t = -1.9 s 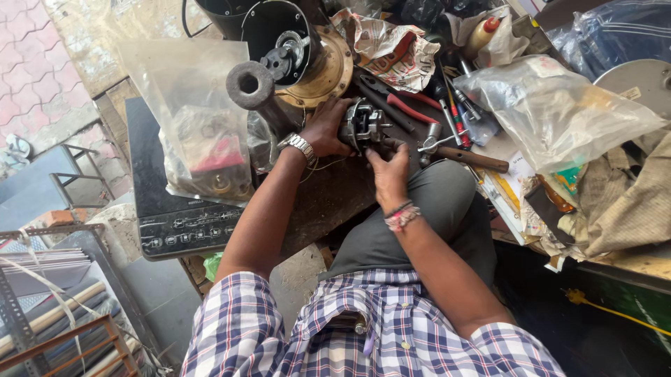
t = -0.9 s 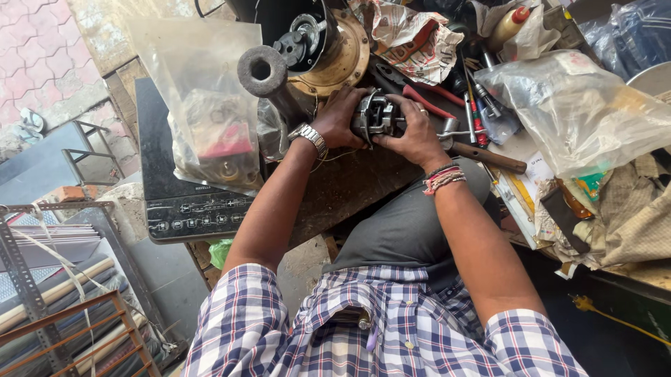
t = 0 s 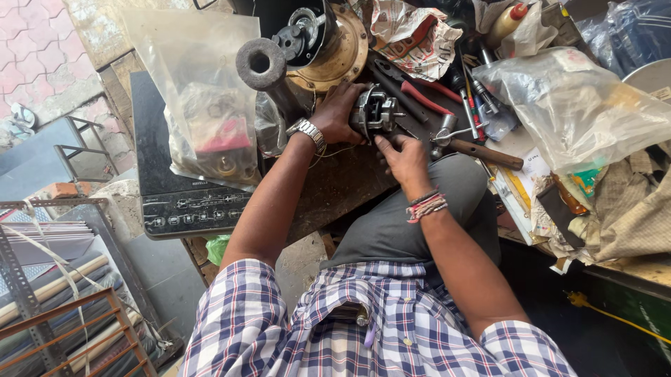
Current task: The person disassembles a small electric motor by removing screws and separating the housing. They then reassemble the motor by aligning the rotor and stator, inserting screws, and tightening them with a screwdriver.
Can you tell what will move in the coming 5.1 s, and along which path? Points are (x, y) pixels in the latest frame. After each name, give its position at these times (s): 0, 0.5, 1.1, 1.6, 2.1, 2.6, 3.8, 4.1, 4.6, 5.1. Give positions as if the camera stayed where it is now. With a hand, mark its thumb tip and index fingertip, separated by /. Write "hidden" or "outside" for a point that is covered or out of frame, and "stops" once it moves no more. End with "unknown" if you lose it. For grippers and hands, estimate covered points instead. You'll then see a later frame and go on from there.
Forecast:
T-handle socket wrench: (451, 134) (451, 134) (451, 134) (445, 134) (441, 120) (411, 142) (407, 138) (404, 146) (403, 146) (398, 142)
right hand: (376, 139)/(381, 147) (374, 135)/(374, 138) (457, 119)/(458, 109) (459, 135)/(462, 118) (457, 130)/(463, 126) (415, 139)/(414, 137) (429, 143)/(438, 111) (411, 156)/(417, 144) (411, 149)/(436, 103) (414, 141)/(436, 116)

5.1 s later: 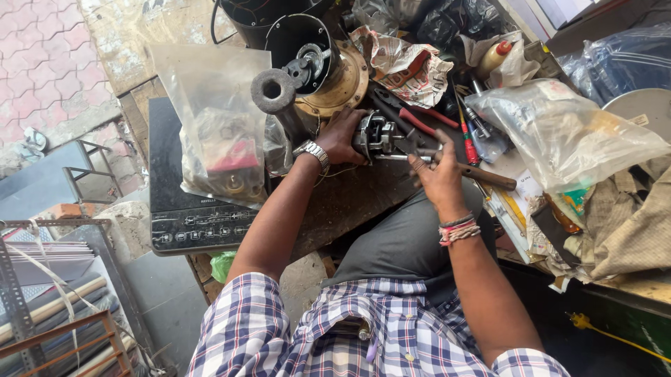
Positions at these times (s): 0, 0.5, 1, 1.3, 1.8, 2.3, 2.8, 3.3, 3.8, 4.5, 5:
T-handle socket wrench: (401, 158) (407, 156) (406, 158) (402, 159) (402, 162) (405, 170) (400, 163) (393, 158) (401, 166) (436, 142) (440, 142)
right hand: (413, 160)/(434, 138) (420, 158)/(431, 129) (416, 151)/(426, 149) (416, 163)/(418, 154) (417, 167)/(418, 160) (413, 180)/(425, 129) (409, 170)/(404, 138) (421, 157)/(412, 147) (396, 173)/(394, 161) (452, 156)/(445, 139) (387, 166)/(401, 130)

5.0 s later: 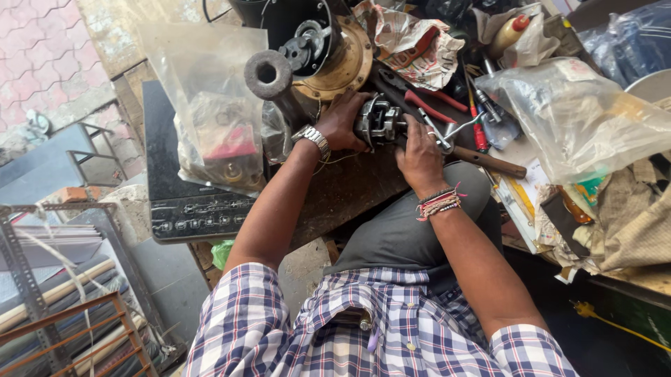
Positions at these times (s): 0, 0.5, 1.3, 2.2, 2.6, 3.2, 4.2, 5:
metal motor end bracket: (381, 120) (381, 119) (382, 120) (398, 121) (392, 120) (397, 122) (465, 114) (460, 112)
motor rotor with fan: hidden hidden hidden (377, 121) (374, 119) (378, 122) (442, 98) (439, 93)
motor stator with wires: (361, 120) (361, 120) (361, 121) (362, 122) (362, 121) (361, 123) (356, 128) (352, 141)
left hand: (367, 151)/(372, 94) (367, 152)/(372, 93) (366, 152)/(373, 93) (366, 151)/(373, 93) (367, 151)/(372, 94) (366, 151)/(371, 92) (356, 145)/(377, 106) (391, 165)/(400, 145)
right hand: (393, 150)/(408, 111) (379, 141)/(406, 106) (387, 131)/(394, 104) (406, 126)/(413, 104) (398, 122)/(405, 101) (402, 118)/(411, 104) (495, 111)/(475, 108) (490, 110)/(466, 107)

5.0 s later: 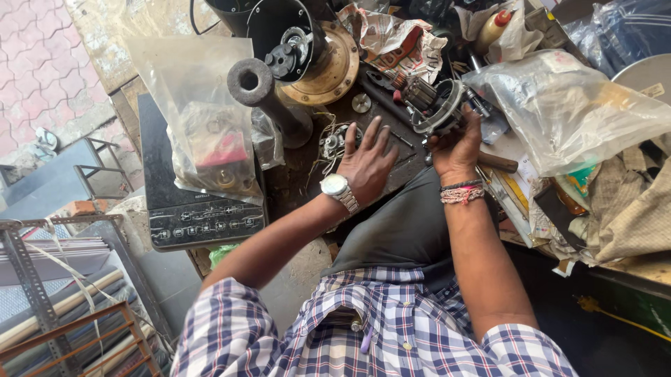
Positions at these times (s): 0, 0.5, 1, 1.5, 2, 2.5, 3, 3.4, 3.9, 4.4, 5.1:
metal motor end bracket: (442, 109) (409, 112) (412, 105) (415, 101) (424, 58) (429, 55) (419, 27) (422, 50) (412, 140) (388, 160) (384, 155)
motor rotor with fan: (420, 92) (385, 86) (387, 80) (391, 64) outside outside outside outside (377, 100) (354, 102) (367, 107)
left hand: (379, 166)/(386, 146) (399, 92)/(381, 63) (405, 91)/(360, 39) (407, 80)/(374, 20) (415, 1)/outside outside outside outside (376, 102)/(343, 55) (342, 89)/(324, 77) (361, 100)/(335, 87)
right hand: (471, 106)/(449, 104) (431, 118)/(415, 102) (427, 116)/(415, 97) (432, 115)/(420, 93) (434, 84)/(434, 48) (442, 78)/(436, 55) (421, 54)/(433, 22) (437, 67)/(423, 48) (430, 152)/(420, 132) (384, 175)/(395, 141) (391, 126)/(400, 116)

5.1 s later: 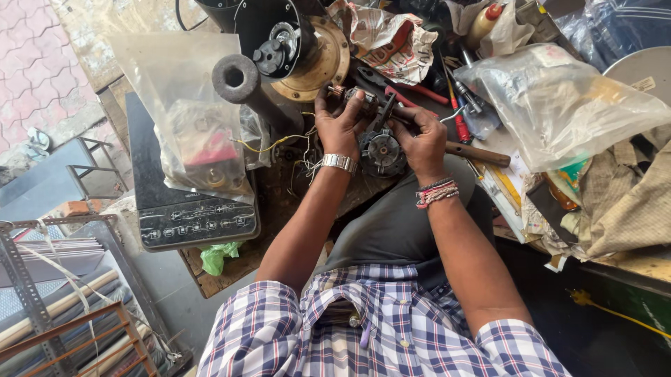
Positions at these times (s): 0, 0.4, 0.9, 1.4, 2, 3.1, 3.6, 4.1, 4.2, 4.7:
metal motor end bracket: (382, 152) (382, 152) (382, 152) (416, 113) (406, 107) (401, 113) stops
motor rotor with fan: (365, 103) (358, 101) (342, 95) (343, 90) (360, 89) (363, 93) (377, 96) (378, 92) (374, 93) (369, 90)
left hand: (359, 96)/(333, 82) (353, 92)/(325, 81) (329, 87)/(306, 82) (328, 82)/(309, 78) (361, 86)/(323, 66) (371, 94)/(333, 64) (393, 106)/(355, 60) (391, 102)/(348, 54) (389, 100)/(343, 53) (383, 99)/(338, 56)
right hand: (390, 121)/(398, 111) (405, 119)/(411, 113) (387, 133)/(399, 114) (418, 121)/(430, 100) (429, 121)/(429, 93) (391, 138)/(417, 101) (398, 137)/(418, 100) stops

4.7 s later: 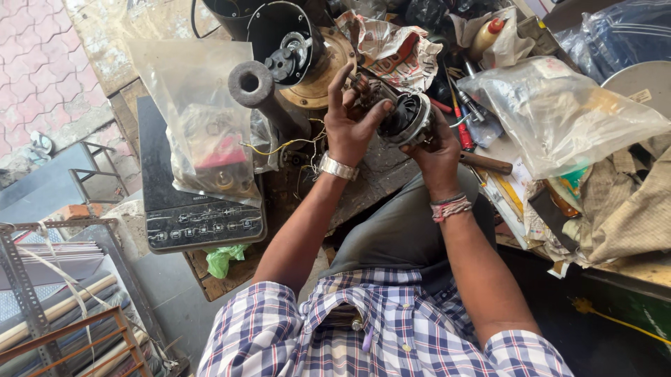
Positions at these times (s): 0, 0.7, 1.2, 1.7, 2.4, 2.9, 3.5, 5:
metal motor end bracket: (409, 119) (415, 119) (409, 117) (408, 115) (415, 114) (415, 115) (415, 118) (430, 117)
motor rotor with fan: (377, 96) (385, 100) (377, 92) (379, 89) (386, 83) (387, 84) (397, 102) (420, 121)
left hand: (390, 105)/(348, 63) (397, 110)/(354, 67) (385, 98)/(343, 58) (388, 97)/(349, 56) (394, 89)/(359, 45) (396, 89)/(358, 45) (407, 113)/(379, 73) (426, 136)/(424, 106)
right hand: (402, 144)/(426, 105) (405, 143)/(432, 106) (399, 142)/(431, 98) (401, 140)/(425, 103) (405, 139)/(434, 104) (402, 140)/(437, 102) (399, 144)/(440, 96) (430, 134)/(443, 104)

